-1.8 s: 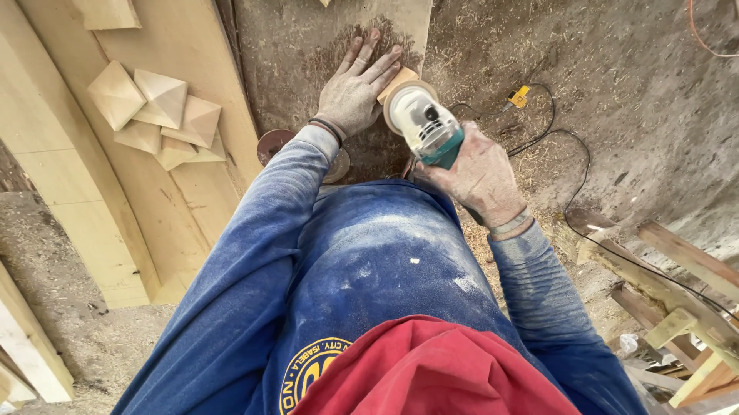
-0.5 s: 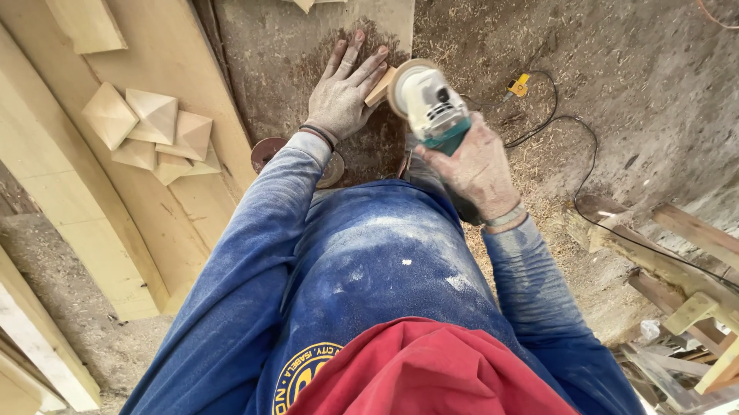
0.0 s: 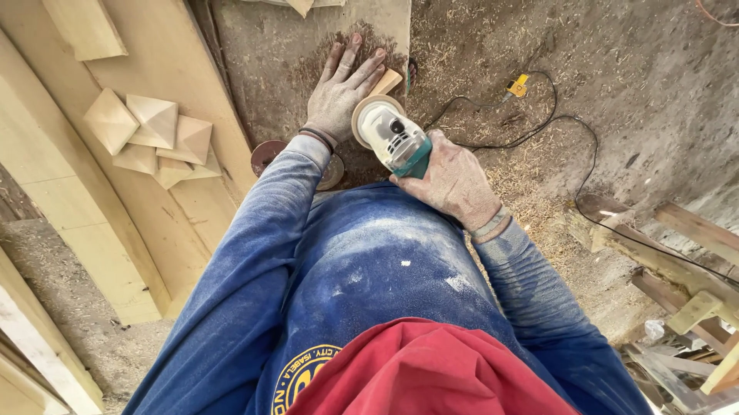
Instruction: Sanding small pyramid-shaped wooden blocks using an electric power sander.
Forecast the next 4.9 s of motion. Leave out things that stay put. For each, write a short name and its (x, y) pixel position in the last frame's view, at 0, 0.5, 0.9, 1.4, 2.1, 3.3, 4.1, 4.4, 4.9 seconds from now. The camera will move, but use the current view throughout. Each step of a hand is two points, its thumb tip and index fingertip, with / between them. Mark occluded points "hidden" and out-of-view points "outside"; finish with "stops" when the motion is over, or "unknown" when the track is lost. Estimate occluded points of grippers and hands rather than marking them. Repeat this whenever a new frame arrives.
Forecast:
teal and white electric sander: (398, 143) (474, 120) (473, 137) (400, 139) (422, 118) (441, 110) (478, 133) (456, 130) (435, 112)
left hand: (376, 103)/(382, 62) (377, 103)/(382, 66) (381, 104)/(381, 84) (375, 95)/(378, 62) (376, 98)/(379, 65) (378, 97)/(379, 63) (360, 108)/(365, 55) (366, 105)/(363, 54) (368, 105)/(369, 56)
right hand: (395, 177)/(428, 144) (449, 144)/(483, 116) (448, 159)/(479, 136) (391, 175)/(426, 146) (407, 156)/(446, 128) (425, 144)/(461, 123) (462, 156)/(482, 128) (442, 150)/(467, 120) (426, 144)/(452, 121)

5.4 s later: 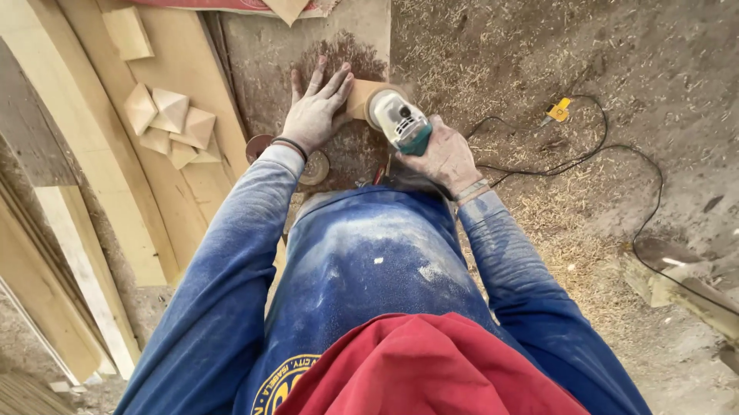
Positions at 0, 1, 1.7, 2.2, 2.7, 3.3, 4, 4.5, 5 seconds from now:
teal and white electric sander: (405, 127) (407, 122) (411, 137) (410, 130) (412, 127) (404, 129) (405, 134) (435, 148) (428, 142)
right hand: (399, 158)/(428, 135) (394, 154)/(425, 132) (398, 162)/(425, 137) (398, 156)/(427, 131) (394, 153)/(425, 133) (392, 154)/(421, 132) (392, 162)/(419, 140) (417, 170)/(441, 148) (411, 166)/(437, 144)

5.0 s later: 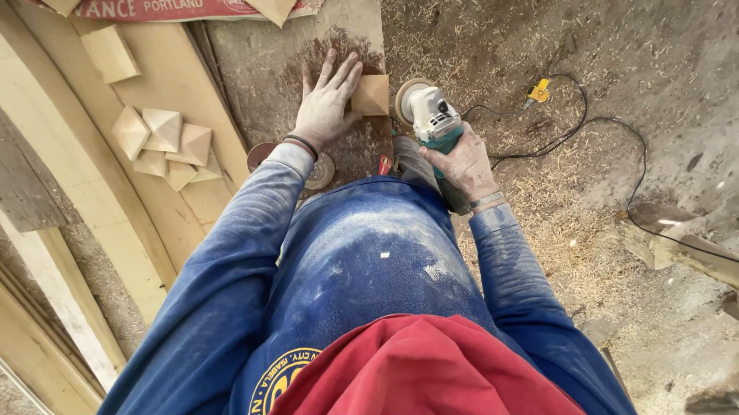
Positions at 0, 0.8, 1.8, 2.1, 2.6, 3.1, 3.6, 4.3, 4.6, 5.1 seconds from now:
teal and white electric sander: (436, 127) (415, 116) (423, 118) (424, 118) (427, 119) (419, 125) (414, 124) (415, 116) (419, 132) (456, 143)
right hand: (422, 152)/(445, 128) (405, 144)/(433, 120) (407, 144)/(433, 123) (407, 144)/(436, 123) (414, 145)/(439, 122) (409, 155)/(430, 128) (406, 153)/(430, 130) (405, 146)/(428, 123) (407, 161)/(430, 137) (438, 164)/(459, 140)

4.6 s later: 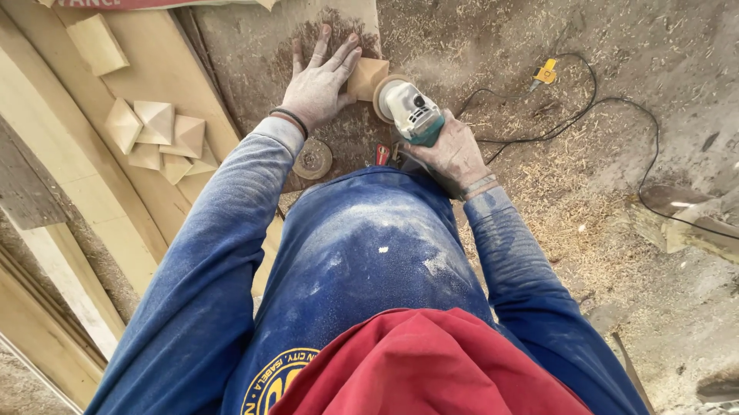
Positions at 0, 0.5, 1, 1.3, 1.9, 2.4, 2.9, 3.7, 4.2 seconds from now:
teal and white electric sander: (416, 118) (455, 127) (430, 113) (407, 107) (410, 101) (412, 106) (412, 103) (415, 115) (412, 101)
right hand: (404, 148)/(428, 122) (436, 151)/(459, 124) (415, 142)/(443, 114) (399, 138)/(428, 115) (398, 133)/(427, 107) (402, 138)/(431, 113) (402, 135)/(429, 110) (406, 145)/(430, 118) (403, 135)/(429, 107)

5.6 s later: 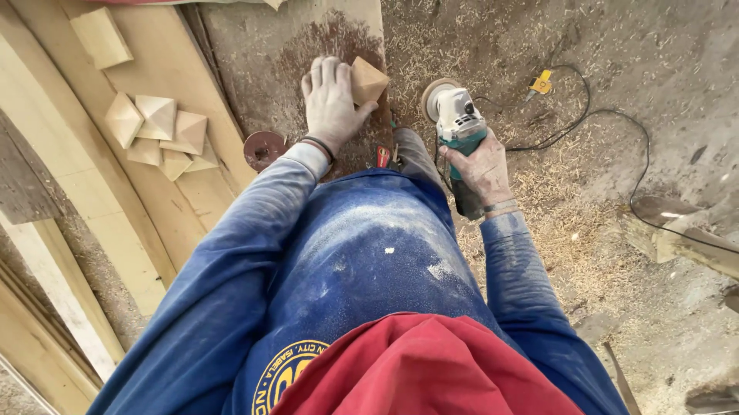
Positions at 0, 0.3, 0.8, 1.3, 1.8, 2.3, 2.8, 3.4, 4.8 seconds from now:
teal and white electric sander: (460, 130) (447, 123) (422, 113) (425, 111) (421, 106) (430, 104) (435, 101) (425, 122) (446, 122)
left hand: (368, 102)/(339, 66) (363, 107)/(357, 52) (361, 106)/(359, 53) (359, 106)/(360, 53) (359, 107)/(361, 53) (359, 106)/(361, 53) (359, 105)/(360, 53) (359, 106)/(361, 53) (363, 124)/(361, 65)
right hand: (442, 150)/(467, 130) (432, 148)/(454, 124) (408, 142)/(432, 114) (410, 138)/(434, 111) (409, 135)/(437, 113) (412, 131)/(439, 107) (416, 128)/(439, 105) (416, 150)/(441, 124) (430, 145)/(449, 121)

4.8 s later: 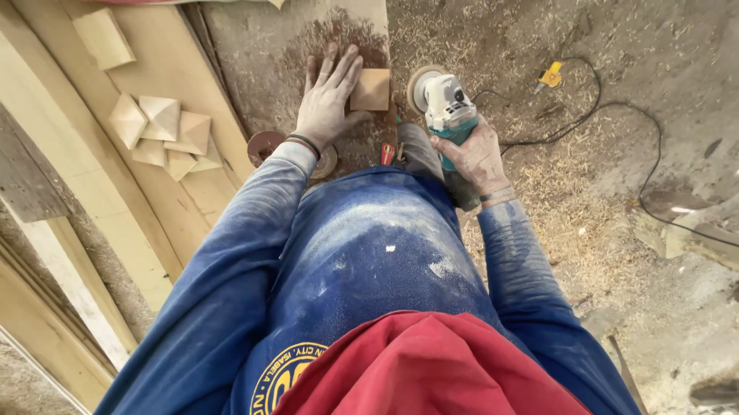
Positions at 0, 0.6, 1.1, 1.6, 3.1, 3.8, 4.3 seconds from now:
teal and white electric sander: (449, 118) (422, 109) (417, 102) (467, 115) (506, 141) (516, 136) (523, 141)
left hand: (365, 120)/(361, 60) (358, 114)/(356, 59) (359, 113)/(355, 60) (351, 115)/(338, 69) outside outside outside
right hand: (432, 141)/(452, 116) (409, 139)/(435, 112) (408, 131)/(430, 107) (449, 130)/(462, 110) (498, 140)/(510, 126) (505, 141)/(518, 120) (513, 146)/(530, 123)

